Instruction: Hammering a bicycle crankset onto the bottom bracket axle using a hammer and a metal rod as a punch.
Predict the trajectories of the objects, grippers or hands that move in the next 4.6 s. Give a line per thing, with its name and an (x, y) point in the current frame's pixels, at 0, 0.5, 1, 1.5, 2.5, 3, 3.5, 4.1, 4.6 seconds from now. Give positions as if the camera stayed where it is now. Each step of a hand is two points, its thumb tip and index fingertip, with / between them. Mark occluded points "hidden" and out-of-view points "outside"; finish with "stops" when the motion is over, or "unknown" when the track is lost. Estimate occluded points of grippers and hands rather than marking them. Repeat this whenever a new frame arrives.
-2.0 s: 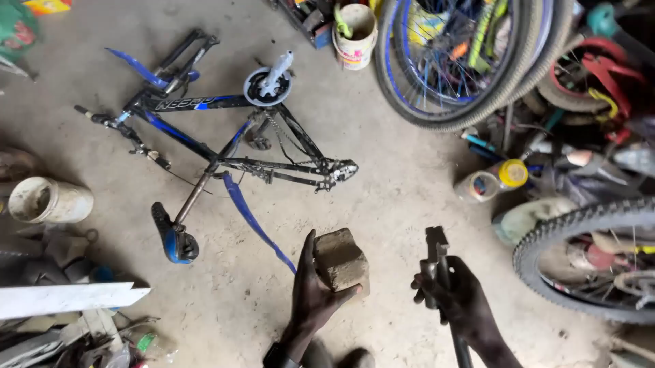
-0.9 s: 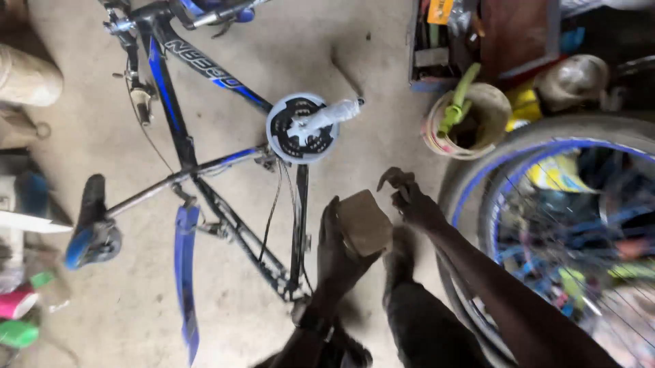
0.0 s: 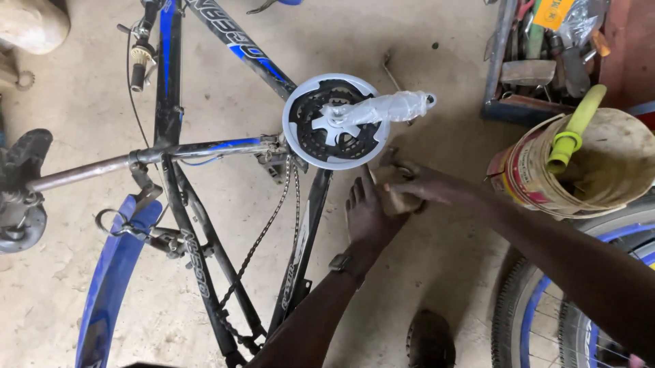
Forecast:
stone block: (397, 191) (331, 227) (331, 227) (331, 227) (308, 236) (304, 229) (307, 224) (269, 244) (226, 282)
claw hammer: (403, 170) hidden hidden hidden (410, 189) stops
black and blue bicycle frame: (205, 150) (205, 150) (204, 148) (189, 158) (181, 150) (167, 149) (160, 153) (156, 163) (151, 165)
crankset with plastic-wrapped arm: (337, 122) (337, 122) (334, 123) (313, 137) (314, 126) (299, 128) (286, 135) (274, 149) (248, 157)
left hand: (413, 213)/(367, 169) (320, 268)/(307, 225) (303, 267)/(297, 246) (277, 288)/(273, 266) (272, 277)/(271, 256) (251, 279)/(249, 261) (222, 286)/(222, 265) (206, 304)/(204, 282) (172, 298)/(182, 276)
right hand: (382, 182)/(392, 165) (362, 164)/(377, 155) (341, 162)/(358, 142) (313, 156)/(333, 122) (317, 186)/(354, 145) (336, 200)/(358, 160) (371, 221)/(379, 181) (335, 221)/(331, 179) (312, 233)/(317, 178)

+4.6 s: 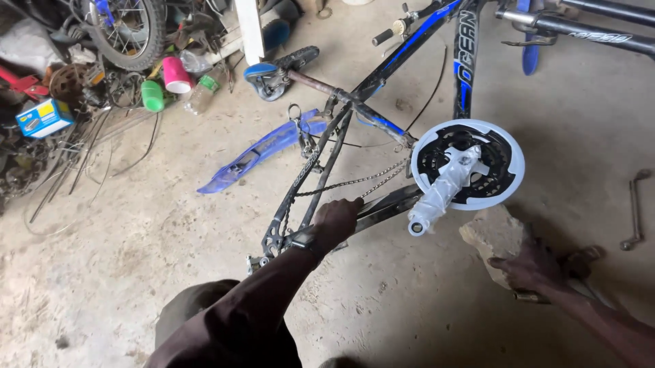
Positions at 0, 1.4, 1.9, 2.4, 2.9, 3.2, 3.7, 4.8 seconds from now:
stone block: (495, 239) (487, 210) (470, 211) (453, 213) (459, 202) (461, 197) (467, 181) (454, 180)
black and blue bicycle frame: (377, 119) (387, 117) (384, 114) (370, 113) (387, 108) (387, 80) (384, 81) (376, 88)
crankset with plastic-wrapped arm: (467, 164) (443, 161) (450, 164) (458, 165) (465, 158) (471, 110) (476, 110) (476, 116)
left hand: (345, 217)/(358, 208) (376, 210)/(368, 202) (395, 213)/(379, 206) (412, 200)/(402, 195) (419, 181)/(412, 188) (416, 147)/(402, 157) (425, 157)/(412, 160) (438, 162)/(415, 163)
right hand: (486, 260)/(523, 221) (471, 220)/(485, 186) (442, 217)/(468, 183) (450, 219)/(460, 188) (445, 206)/(467, 189) (449, 219)/(477, 188) (439, 190)/(490, 162) (451, 191)/(495, 145)

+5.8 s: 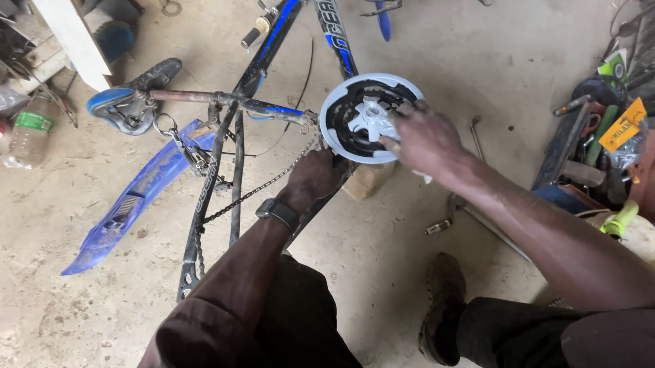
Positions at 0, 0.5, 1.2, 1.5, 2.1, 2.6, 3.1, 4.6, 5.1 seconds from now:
stone block: (367, 180) (367, 180) (367, 180) (400, 180) (401, 201) (401, 199) (402, 203) (414, 180) (412, 180)
black and blue bicycle frame: (268, 108) (267, 109) (274, 109) (285, 107) (284, 112) (288, 112) (279, 105) (299, 102) (295, 103)
crankset with plastic-wrapped arm: (372, 118) (374, 120) (376, 121) (374, 120) (374, 121) (375, 124) (374, 116) (383, 126) (368, 124)
left hand: (347, 165)/(332, 172) (346, 163)/(331, 175) (347, 165)/(337, 170) (350, 163)/(339, 168) (349, 161)/(338, 162) (350, 165)/(337, 167) (349, 159)/(336, 161) (358, 170)/(336, 175) (331, 172)/(322, 171)
right hand: (385, 143)/(392, 119) (379, 148)/(392, 121) (395, 181)/(409, 146) (371, 187)/(385, 147) (414, 182)/(402, 192) (404, 183)/(406, 206) (371, 223)/(365, 180) (375, 195)/(380, 153) (377, 189)/(388, 151)

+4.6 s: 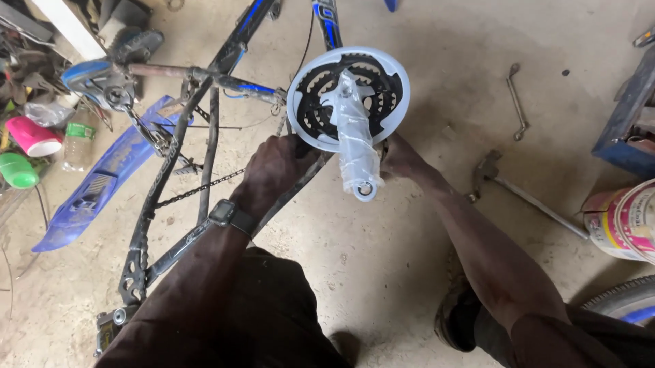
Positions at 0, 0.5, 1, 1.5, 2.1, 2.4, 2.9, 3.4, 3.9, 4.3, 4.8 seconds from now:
stone block: (382, 158) (365, 161) (358, 156) (362, 154) (363, 158) (368, 157) (373, 156) (368, 156) stops
black and blue bicycle frame: (246, 87) (242, 90) (236, 76) (244, 94) (252, 93) (252, 91) (260, 94) (258, 91) (255, 90) (253, 93) (254, 96)
left hand: (322, 152)/(305, 160) (301, 157)/(297, 156) (287, 159)/(286, 161) (296, 156)/(295, 158) (313, 153)/(309, 156) (317, 149)/(306, 157) (329, 146)/(318, 160) (328, 146)/(313, 161) (312, 153)/(307, 162) (302, 159)/(301, 159) (296, 169)/(298, 164)
right hand: (363, 175)/(369, 127) (361, 169)/(376, 124) (350, 162)/(372, 127) (351, 154)/(377, 114) (357, 163)/(384, 113) (354, 158)/(371, 109) (361, 155)/(374, 106) (364, 157)/(381, 106) (366, 158)/(377, 109) (365, 155)/(376, 113) (367, 148)/(378, 102)

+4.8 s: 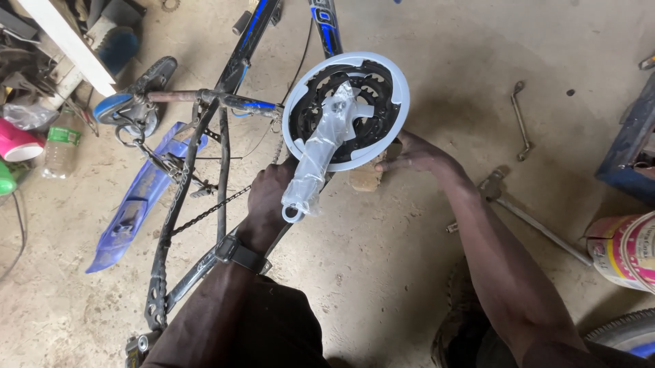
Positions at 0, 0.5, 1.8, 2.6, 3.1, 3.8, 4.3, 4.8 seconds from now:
claw hammer: (532, 223) (532, 223) (532, 226) (555, 120) (517, 199) (490, 166) (483, 166) (440, 167)
short metal socket punch: (452, 227) (452, 227) (470, 221) (325, 99) (325, 78) (309, 83) (325, 86) (328, 89)
left hand: (291, 188)/(293, 182) (296, 186)/(298, 186) (468, 239)/(460, 218) (345, 111)/(339, 95) (333, 91)/(324, 66) (325, 95)/(316, 73) (338, 103)/(331, 77) (340, 110)/(331, 83)
right hand: (368, 169)/(380, 118) (359, 86)/(349, 83) (500, 206)/(503, 204) (458, 35)/(461, 54) (435, 109)/(438, 105) (432, 134)/(432, 124) (427, 136)/(428, 125) (377, 87)/(387, 104)

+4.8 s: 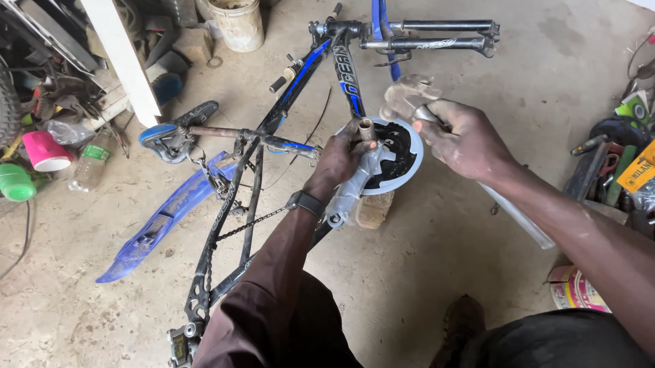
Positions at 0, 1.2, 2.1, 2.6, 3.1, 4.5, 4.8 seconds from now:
claw hammer: (466, 164) (427, 89) (412, 115) (405, 112) (414, 105) (436, 40) (406, 115)
left hand: (378, 144)/(372, 126) (373, 143)/(372, 125) (378, 141)/(375, 129) (380, 143)/(378, 138) stops
right hand: (419, 125)/(422, 137) (390, 74)/(401, 83) (391, 116)/(390, 100) (386, 120)/(389, 100) (399, 119)/(406, 111) (419, 44)/(422, 27) (402, 121)/(401, 97)

